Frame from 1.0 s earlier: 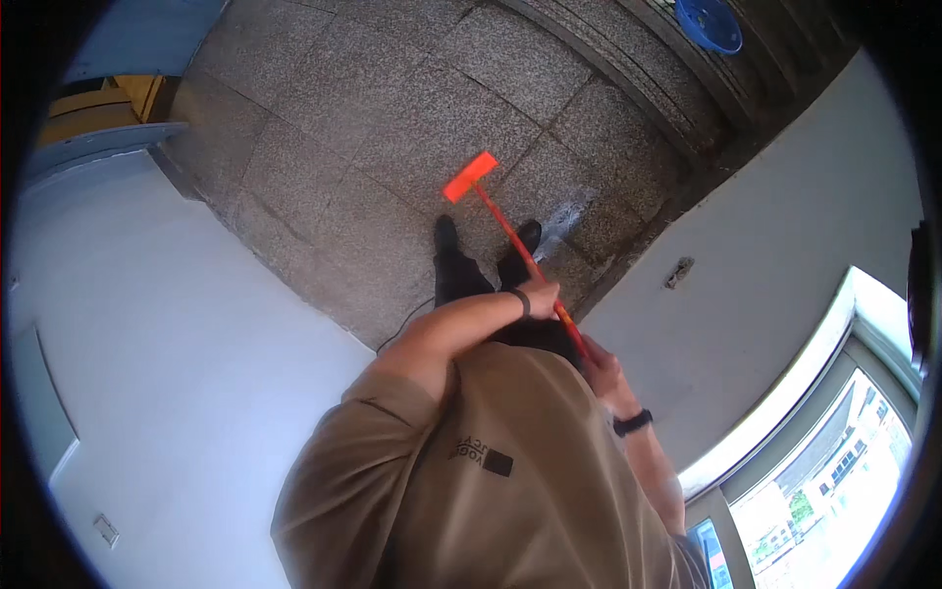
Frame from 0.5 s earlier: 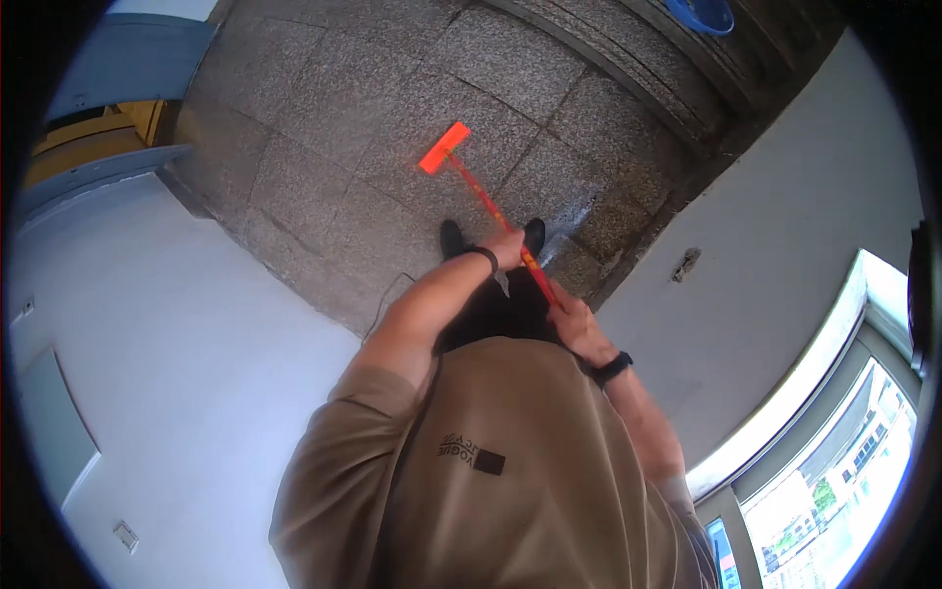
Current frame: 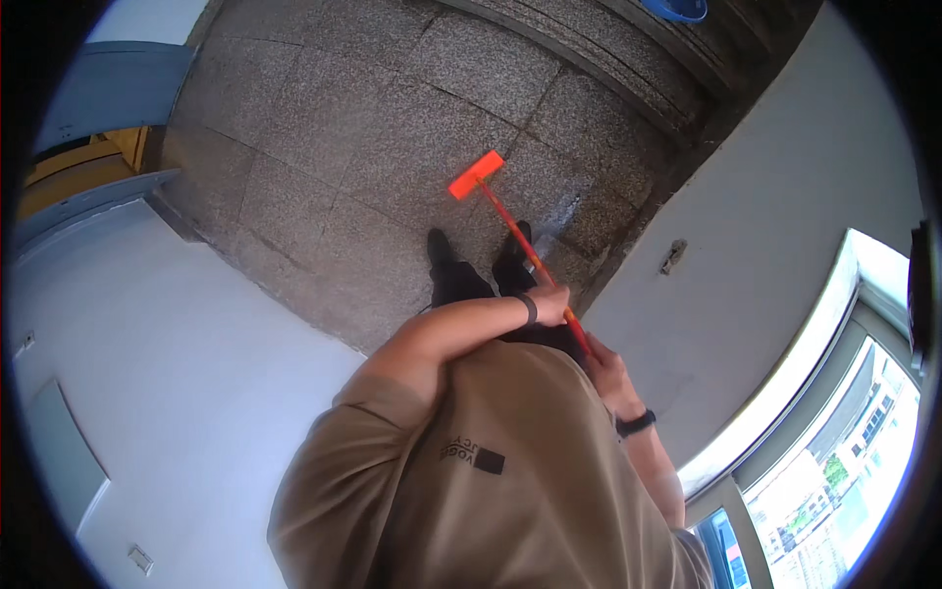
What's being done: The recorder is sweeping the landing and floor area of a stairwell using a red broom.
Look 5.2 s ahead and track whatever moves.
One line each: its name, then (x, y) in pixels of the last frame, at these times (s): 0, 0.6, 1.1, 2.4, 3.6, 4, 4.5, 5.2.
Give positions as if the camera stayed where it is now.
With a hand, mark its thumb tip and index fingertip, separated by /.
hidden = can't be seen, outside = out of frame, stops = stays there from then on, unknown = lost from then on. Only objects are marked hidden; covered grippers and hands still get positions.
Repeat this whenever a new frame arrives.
red broom: (514, 230) (512, 209) (516, 200) (531, 188) (551, 129) (532, 93) (568, 79) (571, 52)
left hand: (564, 320)/(558, 300) (553, 293)/(547, 266) (546, 277)/(539, 258) (560, 273)/(558, 257) (610, 235)/(600, 218) (583, 188)/(579, 174) (633, 155)/(624, 145) (619, 112)/(609, 107)
right hand: (591, 358)/(587, 334) (580, 334)/(576, 308) (570, 324)/(568, 296) (582, 305)/(577, 281) (640, 239)/(629, 213) (613, 190)/(605, 171) (667, 160)/(653, 137) (661, 116)/(643, 103)

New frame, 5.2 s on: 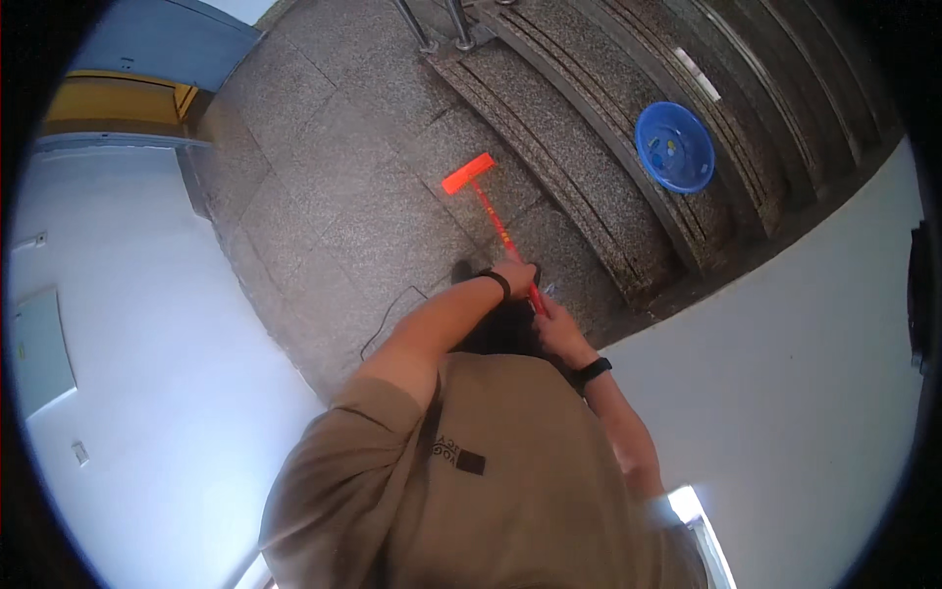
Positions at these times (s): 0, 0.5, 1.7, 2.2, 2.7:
red broom: (497, 225) (533, 251) (481, 170) (474, 146) (471, 133)
left hand: (527, 290)/(523, 280) (567, 332)/(564, 322) (537, 250)/(539, 241) (444, 191)/(445, 192) (403, 256)/(407, 264)
right hand: (539, 321)/(534, 300) (586, 359)/(584, 333) (551, 267)/(542, 226) (550, 234)/(541, 199) (547, 201)/(538, 174)

